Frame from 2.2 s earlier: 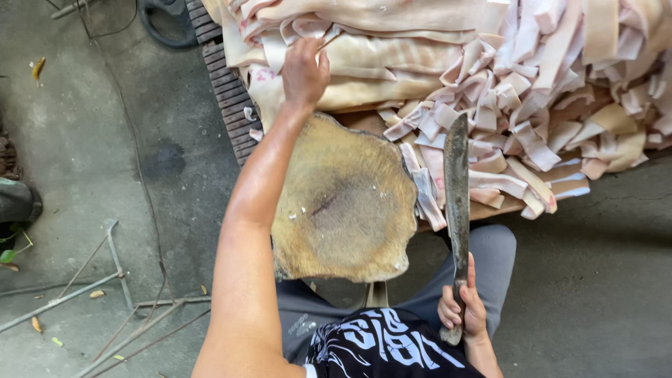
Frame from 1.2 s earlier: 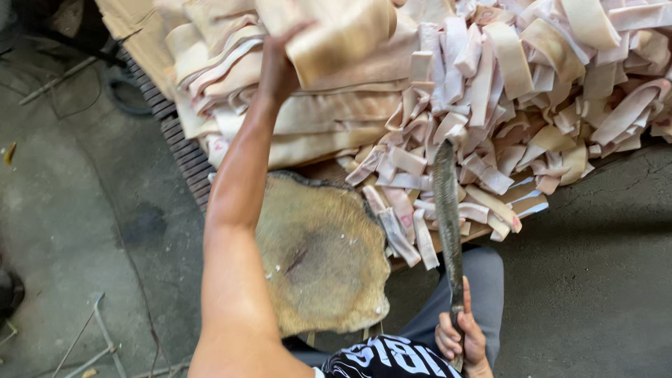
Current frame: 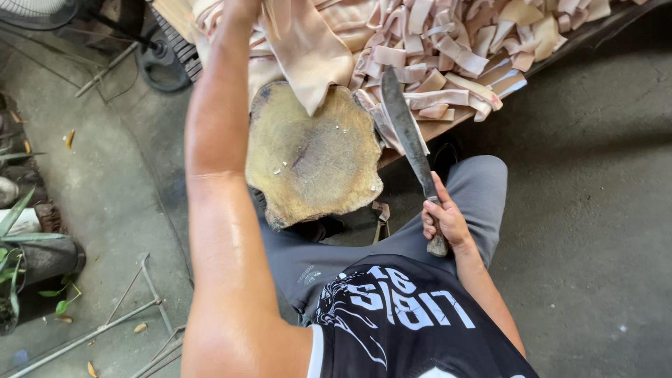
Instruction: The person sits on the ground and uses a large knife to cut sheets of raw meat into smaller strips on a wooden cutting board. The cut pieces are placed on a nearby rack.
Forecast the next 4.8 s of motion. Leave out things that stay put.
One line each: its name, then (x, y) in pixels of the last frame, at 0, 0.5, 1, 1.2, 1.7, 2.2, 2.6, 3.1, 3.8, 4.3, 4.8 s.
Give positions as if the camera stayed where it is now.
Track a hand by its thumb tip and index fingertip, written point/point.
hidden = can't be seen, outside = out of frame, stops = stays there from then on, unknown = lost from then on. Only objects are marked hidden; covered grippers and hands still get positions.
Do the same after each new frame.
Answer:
large knife: (412, 149) (443, 143) (349, 130) (339, 134) (353, 141) (346, 128) (343, 131) (327, 135) (345, 140) (332, 145) (324, 149)
long pale pork skin sheet: hidden (299, 79) (360, 142) (354, 143) (354, 143) (352, 143) (358, 140) (317, 169) (318, 166) (319, 175) (327, 167)
left hand: (260, 20)/outside (223, 99)/(238, 103) (279, 185)/(281, 175) (274, 187)/(275, 178) (273, 190)/(274, 180) (273, 190)/(274, 179) (278, 191)/(279, 181) (271, 193)/(270, 183) (281, 183)/(280, 173) (284, 183)/(282, 172) (296, 178)/(295, 168)
right hand: (427, 206)/(433, 175) (452, 202)/(461, 174) (389, 199)/(386, 174) (377, 192)/(372, 166) (380, 192)/(369, 182) (388, 198)/(382, 173) (385, 193)/(380, 168) (370, 198)/(350, 183) (373, 212)/(367, 188) (371, 175)/(362, 153) (369, 203)/(355, 182)

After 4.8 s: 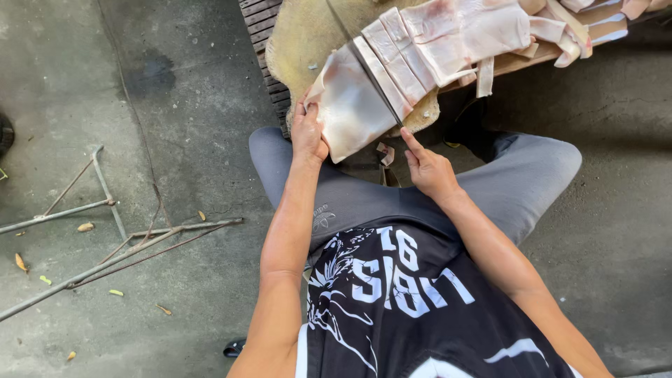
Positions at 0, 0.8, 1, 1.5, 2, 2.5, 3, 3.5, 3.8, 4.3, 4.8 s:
large knife: (372, 79) (415, 57) (412, 45) (414, 53) (363, 63) (394, 64) (444, 80) (397, 57) (381, 67) (394, 55) (365, 83)
long pale pork skin sheet: (354, 102) (352, 90) (368, 88) (357, 92) (344, 91) (348, 97) (347, 102) (340, 103) (344, 102) (342, 89) (344, 96)
left hand: (315, 106)/(315, 94) (323, 89)/(319, 77) (332, 86)/(329, 75) (318, 86)/(319, 81) (306, 85)/(306, 83) (305, 120)/(317, 122) (315, 135)/(316, 135) (322, 134)/(321, 131) (324, 133)/(323, 127) (330, 118)/(320, 112) (341, 123)/(320, 108)
right hand: (406, 156)/(400, 129) (438, 125)/(440, 96) (433, 129)/(439, 97) (435, 153)/(444, 117) (409, 155)/(406, 128) (417, 163)/(423, 132) (443, 181)/(462, 155) (418, 131)/(420, 99) (417, 177)/(421, 156) (421, 151)/(426, 114) (412, 161)/(405, 133)

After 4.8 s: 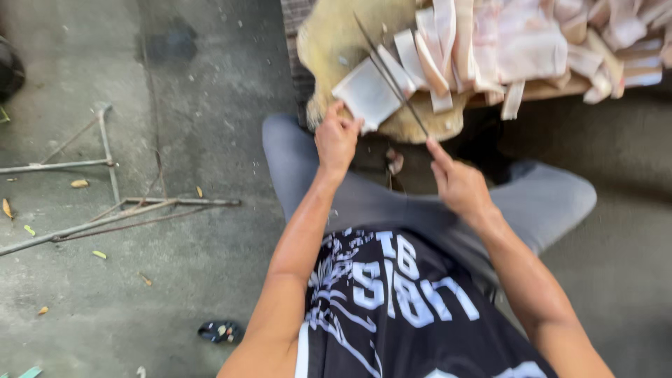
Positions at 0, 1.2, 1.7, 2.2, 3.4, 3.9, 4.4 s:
large knife: (393, 82) (384, 72) (431, 86) (569, 83) (530, 70) (522, 77) (523, 82)
bunch of pork skin strips: hidden (415, 64) (392, 77) (430, 72) (400, 96) (427, 74) hidden
left hand: (362, 120)/(342, 102) (331, 138)/(325, 129) (355, 113)/(382, 82) (416, 58)/(423, 52) (393, 120)/(388, 91) (421, 82)/(420, 66) unknown
right hand: (430, 167)/(427, 138) (415, 178)/(413, 164) (442, 173)/(453, 142) (549, 164)/(517, 135) (519, 159)/(489, 138) (510, 158)/(483, 135) (493, 161)/(481, 134)

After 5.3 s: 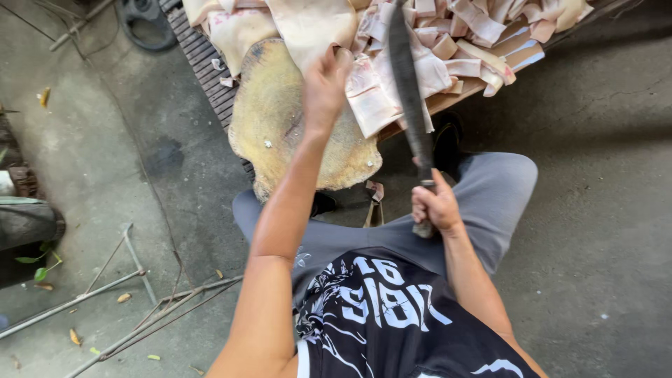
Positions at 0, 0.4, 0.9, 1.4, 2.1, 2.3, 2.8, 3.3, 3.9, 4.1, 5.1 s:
large knife: (410, 105) (464, 94) (337, 110) (322, 104) (315, 103) (353, 120) (342, 105) (322, 133) (309, 133) (314, 124) (366, 88)
pink-stained half sheet of pork skin: (386, 88) (403, 82) (308, 158) (306, 155) (309, 152) (308, 155) (307, 152) (307, 162) (299, 159) (298, 160) (291, 161)
left hand: (355, 55)/(345, 49) (373, 84)/(366, 78) (282, 182)/(272, 163) (271, 176)/(267, 165) (276, 170)/(272, 162) (271, 174)/(266, 165) (278, 163)/(279, 158) (278, 170)/(273, 160) (282, 164)/(276, 152) (286, 165)/(279, 153) (284, 154)/(284, 139)
right hand: (415, 187)/(415, 158) (444, 171)/(446, 144) (388, 202)/(387, 171) (371, 196)/(364, 168) (369, 181)/(360, 152) (378, 200)/(374, 178) (375, 179)/(368, 144) (370, 195)/(360, 170) (362, 201)/(350, 177) (365, 186)/(356, 162) (390, 151)/(390, 124)

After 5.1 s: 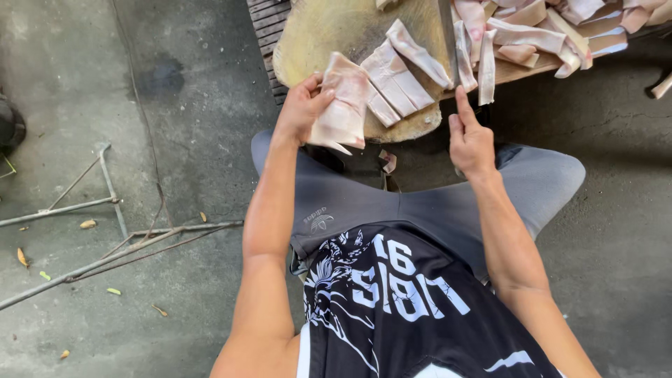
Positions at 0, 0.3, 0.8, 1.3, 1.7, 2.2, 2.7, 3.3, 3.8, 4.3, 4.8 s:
large knife: (450, 42) (389, 56) (357, 64) (342, 69) (342, 71) (358, 85) (423, 74) (375, 50) (347, 82) (541, 69) (527, 65)
pink-stained half sheet of pork skin: (340, 103) (347, 88) (330, 90) (326, 91) (324, 106) (333, 105) (350, 95) (339, 85) (345, 98) hidden hidden
bunch of pork skin strips: hidden hidden hidden hidden hidden hidden hidden (404, 42) (404, 42) (435, 60) (423, 75)
left hand: (333, 93)/(335, 77) (316, 103)/(311, 95) (297, 99)/(299, 92) (301, 102)/(303, 96) (298, 112)/(297, 107) (302, 104)/(302, 97) (324, 96)/(322, 86) (315, 93)/(313, 82) (309, 118)/(311, 94) (397, 68)/(465, 84) (382, 97)/(397, 82)
right hand: (452, 119)/(461, 89) (419, 152)/(423, 119) (401, 164)/(401, 130) (392, 154)/(389, 127) (389, 159)/(387, 129) (396, 161)/(396, 133) (432, 169)/(445, 139) (412, 154)/(413, 119) (387, 158)/(388, 131) (520, 155)/(532, 127) (519, 150)/(521, 121)

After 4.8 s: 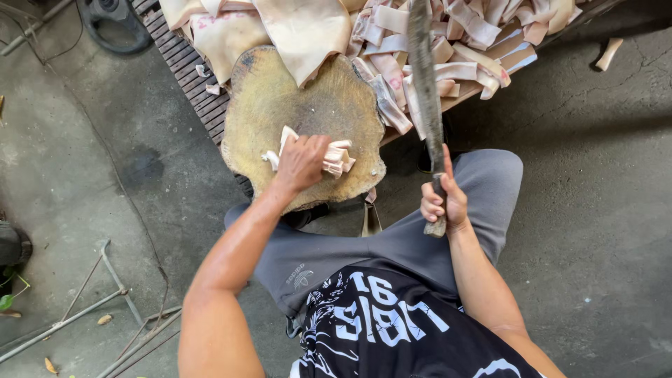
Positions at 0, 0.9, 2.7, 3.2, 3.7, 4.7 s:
large knife: (427, 100) (368, 124) (419, 97) (500, 87) (450, 102) (490, 121)
long beige pork skin sheet: (304, 34) (304, 34) (344, 95) (337, 116) (330, 139) (341, 130)
left hand: (317, 158)/(325, 142) (297, 35)/(284, 34) (309, 115)/(297, 110) (311, 16)/(319, 10) (263, 184)/(263, 171) (215, 140)/(213, 106)
right hand: (447, 176)/(443, 147) (396, 181)/(394, 193) (414, 176)/(414, 184) (455, 172)/(445, 181) (445, 182)/(429, 183) (476, 200)/(452, 187)

